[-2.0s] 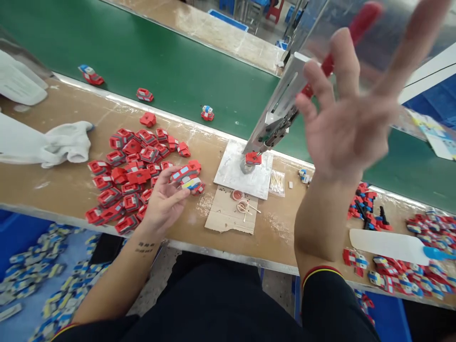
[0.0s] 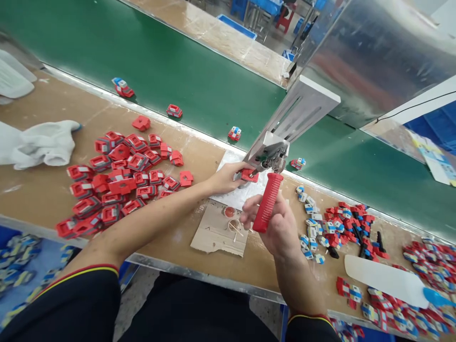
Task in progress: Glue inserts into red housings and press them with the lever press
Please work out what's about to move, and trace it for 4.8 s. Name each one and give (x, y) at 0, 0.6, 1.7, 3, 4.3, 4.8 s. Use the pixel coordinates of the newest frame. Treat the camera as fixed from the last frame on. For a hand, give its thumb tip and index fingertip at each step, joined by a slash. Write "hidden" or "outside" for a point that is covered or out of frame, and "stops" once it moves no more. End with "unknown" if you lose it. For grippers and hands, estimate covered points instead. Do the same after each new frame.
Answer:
red-handled press lever: (268, 201) (256, 197) (257, 183) stops
red housing with grey stripe: (175, 111) (175, 111) (196, 140) (220, 217) stops
left hand: (245, 180)/(254, 172) (246, 182)/(254, 172) (208, 154)/(200, 119) (230, 231)/(230, 215) (226, 221)/(227, 212) (227, 223)/(230, 214)
right hand: (277, 218)/(269, 206) (248, 210)/(263, 219) (241, 242)/(243, 233) (239, 223)/(239, 222) (241, 224)/(237, 223) (237, 223)/(235, 222)

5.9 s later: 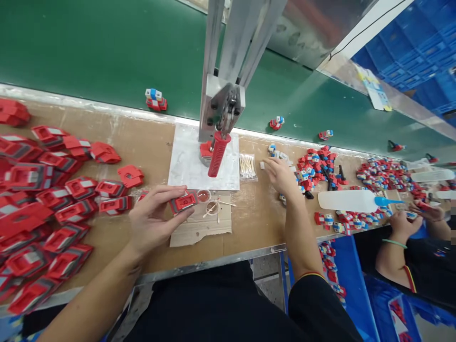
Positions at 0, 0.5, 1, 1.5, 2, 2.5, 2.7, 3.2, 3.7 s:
red housing with grey stripe: (183, 202) (187, 205) (192, 216) (201, 238) (199, 245) (200, 234) (198, 245) (207, 249) (145, 139)
white, blue and yellow insert: (272, 149) (273, 150) (271, 212) (237, 244) (213, 253) (206, 239) (208, 256) (212, 267) (161, 153)
left hand: (191, 205)/(186, 193) (193, 207)/(188, 194) (203, 224)/(193, 199) (213, 246)/(201, 225) (204, 228)/(222, 216) (201, 241)/(209, 214) (214, 262)/(207, 221) (217, 271)/(211, 231) (166, 149)/(158, 127)
right hand: (266, 168)/(262, 163) (277, 158)/(276, 148) (264, 213)/(273, 203) (231, 244)/(240, 229) (222, 250)/(207, 262) (201, 256)/(193, 251) (191, 268)/(200, 232) (192, 281)/(202, 239) (216, 212)/(208, 188)

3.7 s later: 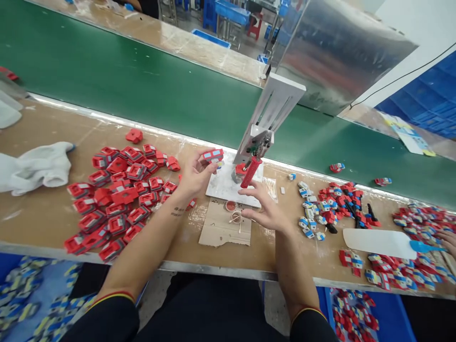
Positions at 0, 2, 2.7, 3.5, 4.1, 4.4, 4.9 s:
red-handled press lever: (250, 173) (266, 181) (255, 170) (252, 171) stops
red housing with grey stripe: (212, 156) (244, 169) stops
red housing with grey stripe: (185, 180) (185, 180) (185, 180) (194, 176) (217, 181) (219, 181) (227, 203)
wooden cotton swab: (248, 217) (248, 217) hidden hidden (238, 213) (239, 218) (252, 213)
left hand: (221, 163)/(216, 150) (240, 176)/(245, 168) (240, 177)/(246, 173) (206, 180)/(204, 176) (223, 187)/(222, 175) (219, 180)/(221, 172) (236, 209)/(233, 202)
right hand: (243, 214)/(240, 195) (345, 159)/(298, 124) (218, 198)/(229, 202) (240, 225)/(235, 215) (239, 216)/(236, 219) (241, 216)/(238, 220) (259, 212)/(260, 212)

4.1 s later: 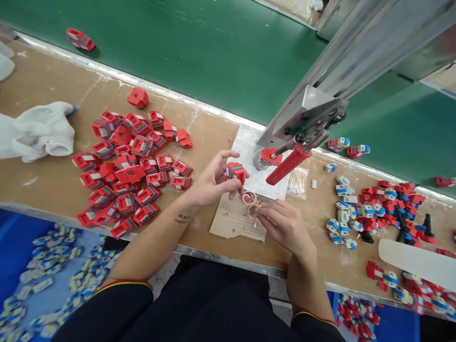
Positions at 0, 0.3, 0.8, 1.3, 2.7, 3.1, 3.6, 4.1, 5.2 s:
red housing with grey stripe: (236, 173) (240, 171) (248, 202) (261, 216) (252, 204) (255, 210) (254, 209) (250, 193) (267, 203)
wooden cotton swab: (255, 206) (256, 212) (275, 215) (271, 219) (272, 214) (262, 217) (266, 213) stops
left hand: (243, 182)/(242, 163) (239, 172)/(241, 158) (256, 210)/(252, 199) (268, 227)/(264, 214) (258, 209)/(254, 200) (259, 217)/(260, 205) (259, 214)/(257, 203) (253, 198)/(252, 185) (264, 217)/(269, 195)
right hand: (257, 213)/(253, 216) (259, 213)/(255, 217) (287, 220)/(289, 222) (279, 224)/(289, 221) (285, 220)/(286, 218) (276, 220)/(278, 220) (284, 218)/(286, 218) (303, 212)/(298, 200) (286, 226)/(286, 208)

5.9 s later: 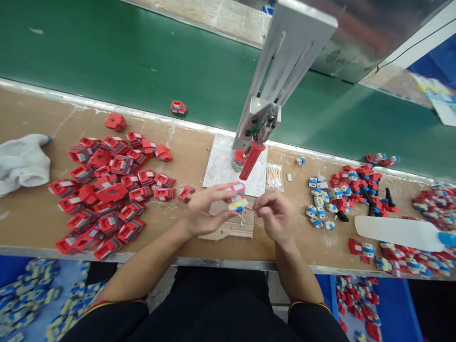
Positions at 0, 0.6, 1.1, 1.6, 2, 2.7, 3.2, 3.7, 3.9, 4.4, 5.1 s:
red-handled press lever: (252, 161) (362, 22) (261, 172) outside outside (325, 14) (325, 14) (306, 142) (260, 179) (270, 175) (268, 175)
red housing with grey stripe: (241, 157) (241, 157) (242, 156) (256, 157) (291, 131) (341, 156) stops
red housing with grey stripe: (234, 191) (180, 149) (197, 162) (364, 58) (343, 62) (225, 162) (242, 154) (244, 155) stops
white, blue and yellow insert: (238, 204) (186, 156) (202, 172) (342, 88) (323, 93) hidden hidden hidden hidden hidden hidden
red housing with grey stripe: (178, 107) (178, 107) (178, 107) hidden hidden hidden (381, 103) hidden hidden hidden hidden
left hand: (236, 211)/(235, 192) (182, 159)/(177, 145) (208, 175)/(202, 160) (342, 110)/(358, 61) (333, 96)/(339, 46) (231, 171)/(225, 154) (242, 164)/(242, 151) (245, 163)/(245, 151) stops
right hand: (259, 208)/(257, 208) (318, 144)/(334, 104) (237, 158)/(239, 146) (250, 161)/(250, 151) (277, 135)/(279, 129) unknown

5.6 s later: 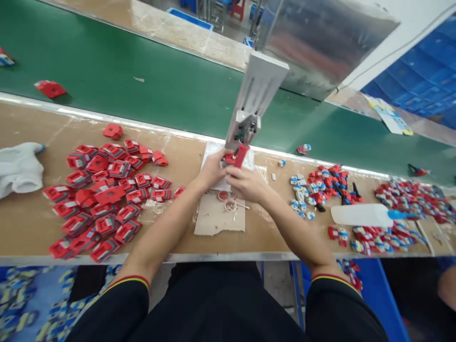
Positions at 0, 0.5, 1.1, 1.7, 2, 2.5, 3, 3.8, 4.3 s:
red housing with grey stripe: hidden (224, 246) (209, 176) (203, 173) (199, 177) (207, 187) (214, 197) stops
wooden cotton swab: (242, 206) (242, 206) (233, 208) (230, 204) (231, 205) (244, 193) (230, 197) (235, 195) (237, 197)
left hand: (230, 164)/(234, 154) (224, 227)/(236, 224) (212, 175)/(210, 167) (202, 168)/(205, 173) (191, 160)/(202, 164) (219, 194)/(214, 181) (225, 203)/(225, 188) (221, 201)/(225, 188) (222, 201)/(219, 189)
right hand: (230, 178)/(225, 182) (195, 256)/(205, 231) (234, 211)/(230, 212) (229, 202)/(227, 206) (229, 202)/(225, 206) (252, 189)/(252, 189) (236, 190)/(237, 190) (244, 189)/(241, 188) (241, 193)/(237, 194)

